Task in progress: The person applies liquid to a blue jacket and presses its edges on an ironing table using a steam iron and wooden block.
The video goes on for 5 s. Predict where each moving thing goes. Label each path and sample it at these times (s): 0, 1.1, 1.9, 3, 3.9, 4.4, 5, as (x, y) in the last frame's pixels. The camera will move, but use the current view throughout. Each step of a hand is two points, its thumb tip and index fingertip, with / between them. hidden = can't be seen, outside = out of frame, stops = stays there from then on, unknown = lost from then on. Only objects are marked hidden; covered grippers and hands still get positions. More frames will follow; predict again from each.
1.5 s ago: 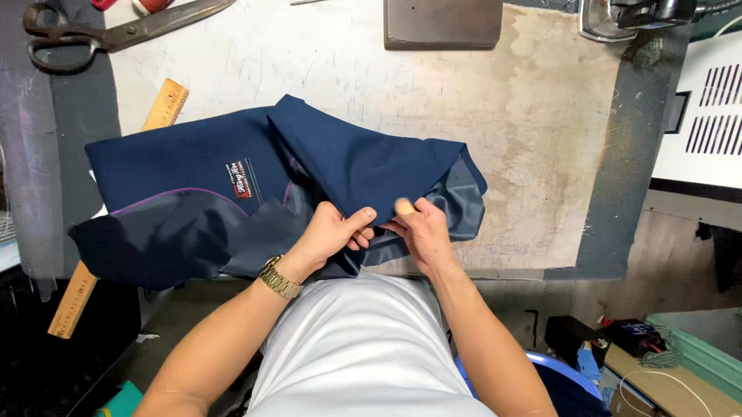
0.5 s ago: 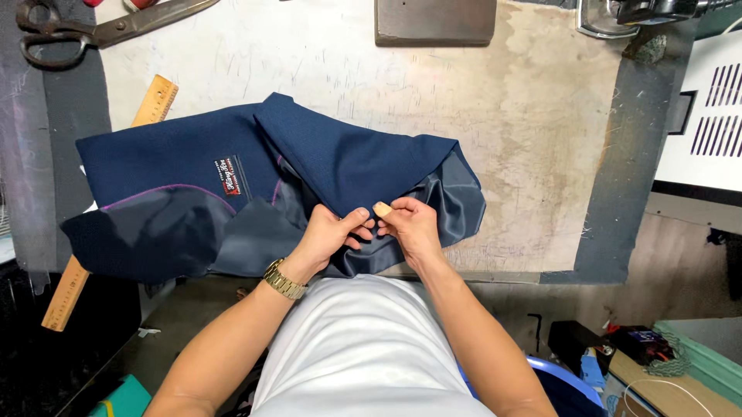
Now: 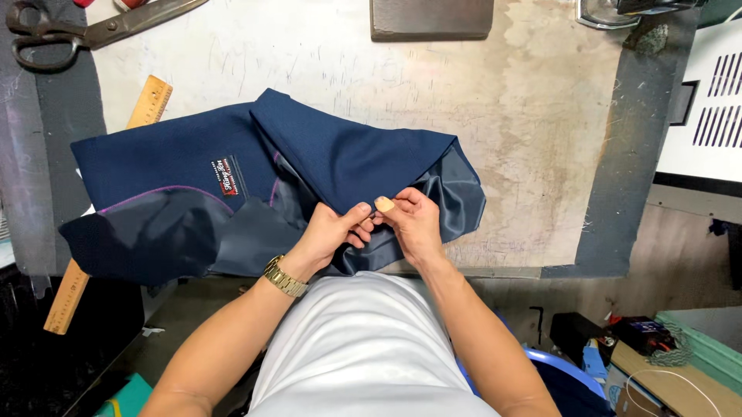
navy blue jacket panel with satin lining: (276, 189) (278, 191) (313, 199) (345, 174) (364, 133) (356, 152) (360, 158)
left hand: (370, 208)/(371, 218) (348, 189)/(340, 204) (301, 129)/(298, 75) (156, 119)/(146, 75) (255, 36)/(255, 17) (384, 214)/(369, 220) (404, 113)/(393, 133)
right hand: (379, 198)/(390, 198) (426, 181)/(405, 182) (545, 162)/(539, 161) (549, 197)/(565, 188) (585, 121)/(608, 100) (431, 178)/(446, 166) (425, 170)/(430, 158)

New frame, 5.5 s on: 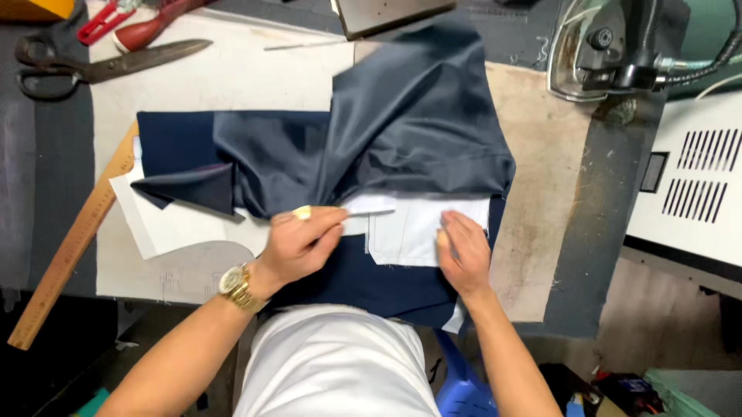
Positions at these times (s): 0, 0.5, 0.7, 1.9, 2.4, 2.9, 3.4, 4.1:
navy blue jacket panel with satin lining: (330, 191) (323, 204) (319, 213) (311, 211) (311, 211) (311, 211) (320, 211) (315, 246)
long wooden ruler: (79, 234) (79, 234) (79, 234) (79, 234) (79, 234) (66, 229) (43, 225) (43, 225)
left hand: (343, 224)/(349, 215) (336, 205)/(329, 199) (303, 255)/(312, 242) outside unknown
right hand: (438, 230)/(441, 221) (498, 151)/(505, 150) (505, 242)/(509, 233) unknown

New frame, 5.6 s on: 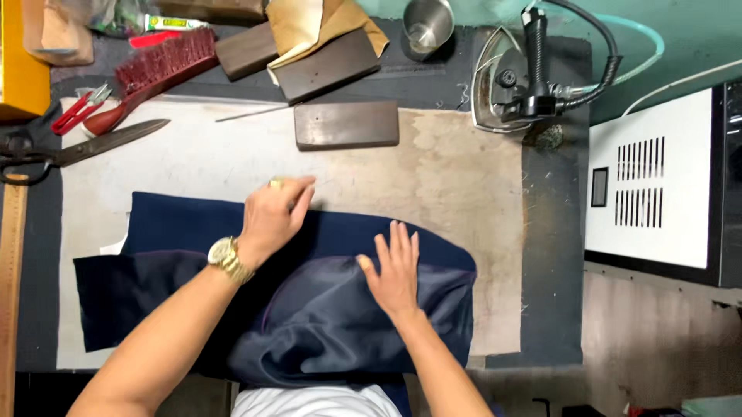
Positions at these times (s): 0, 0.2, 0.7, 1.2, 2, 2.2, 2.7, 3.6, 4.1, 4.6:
left hand: (312, 188)/(315, 180) (393, 51)/(390, 57) (426, 25)/(419, 29) (414, 19)/(412, 16) (267, 219)/(267, 208) (275, 219)/(270, 209) (303, 219)/(299, 210) (323, 218)/(314, 215) (300, 206)/(298, 206) (319, 215)/(316, 214)
right hand: (359, 256)/(378, 235) (364, 255)/(377, 235) (372, 254)/(377, 239) (370, 255)/(376, 239) (283, 262)/(290, 240) (284, 262)/(290, 242) (324, 259)/(324, 246) (355, 269)/(359, 254) (358, 272)/(361, 257) (379, 279)/(384, 263)

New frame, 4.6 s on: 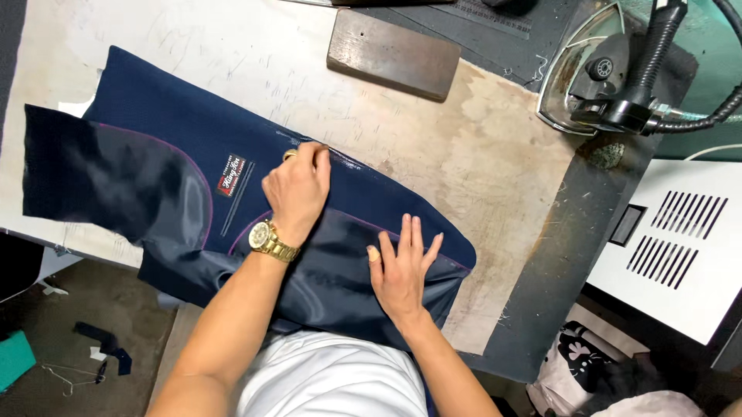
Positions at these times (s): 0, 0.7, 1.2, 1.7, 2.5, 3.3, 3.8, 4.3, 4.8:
left hand: (329, 155)/(326, 153) (235, 109)/(229, 113) (238, 98)/(236, 100) (269, 128)/(263, 130) (67, 16)/(69, 23) (96, 35)/(104, 43) (86, 45)/(89, 56) (95, 42)/(94, 46) (285, 134)/(280, 134)
right hand: (372, 246)/(382, 231) (377, 248)/(388, 236) (219, 174)/(233, 152) (224, 175)/(240, 161) (140, 135)/(142, 119) (101, 119)/(104, 94) (123, 147)/(131, 128) (119, 143)/(130, 129) (356, 218)/(363, 213)

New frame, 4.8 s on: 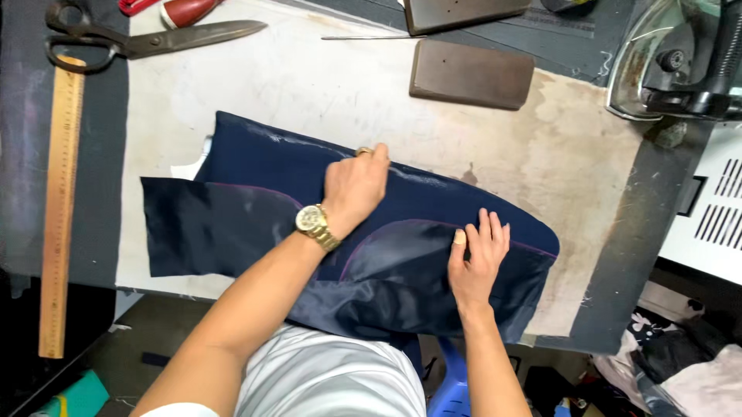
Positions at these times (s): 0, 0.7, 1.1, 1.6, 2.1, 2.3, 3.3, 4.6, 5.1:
navy blue jacket panel with satin lining: (342, 243) (342, 243) (342, 243) (342, 243) (342, 243) (342, 243) (342, 243) (351, 249) (342, 262)
left hand: (385, 163)/(379, 164) (549, 239)/(549, 239) (568, 258)/(568, 264) (542, 225)/(543, 228) (487, 187)/(482, 189) (570, 247)/(566, 248) (483, 201)/(482, 202) (144, 234)/(132, 215) (136, 249)/(128, 230)
right hand: (455, 231)/(462, 226) (490, 273)/(497, 258) (492, 275)/(499, 253) (488, 278)/(496, 256) (490, 273)/(497, 258) (489, 272)/(500, 257) (482, 275)/(491, 259) (542, 273)/(557, 273) (545, 302)/(568, 295)

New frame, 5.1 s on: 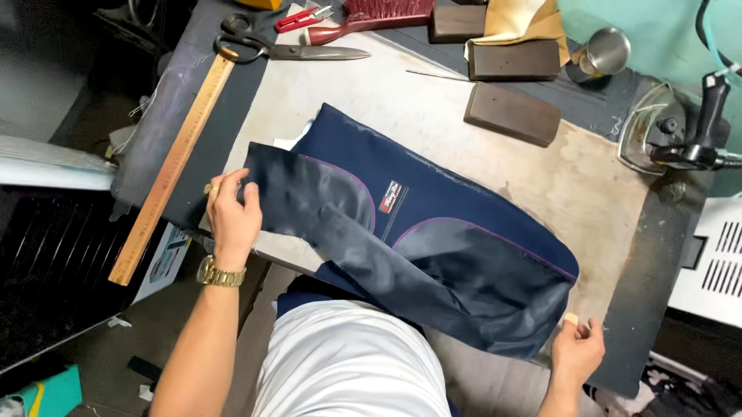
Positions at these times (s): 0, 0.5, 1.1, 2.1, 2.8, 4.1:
navy blue jacket panel with satin lining: (400, 237) (404, 242) (372, 220) (363, 194) (363, 194) (405, 202)
steam iron with black handle: (672, 133) (672, 133) (672, 133) (676, 139) (620, 257) (634, 259)
left hand: (250, 188)/(248, 172) (310, 144)/(297, 125) (259, 149)/(252, 133) (415, 233)/(410, 214) (471, 240)/(480, 222) (511, 255)/(528, 239)
right hand: (568, 321)/(589, 320) (557, 328)/(576, 332) (520, 277)/(542, 283) (686, 108)/(705, 106) (630, 245)/(651, 242) (498, 301)/(501, 291)

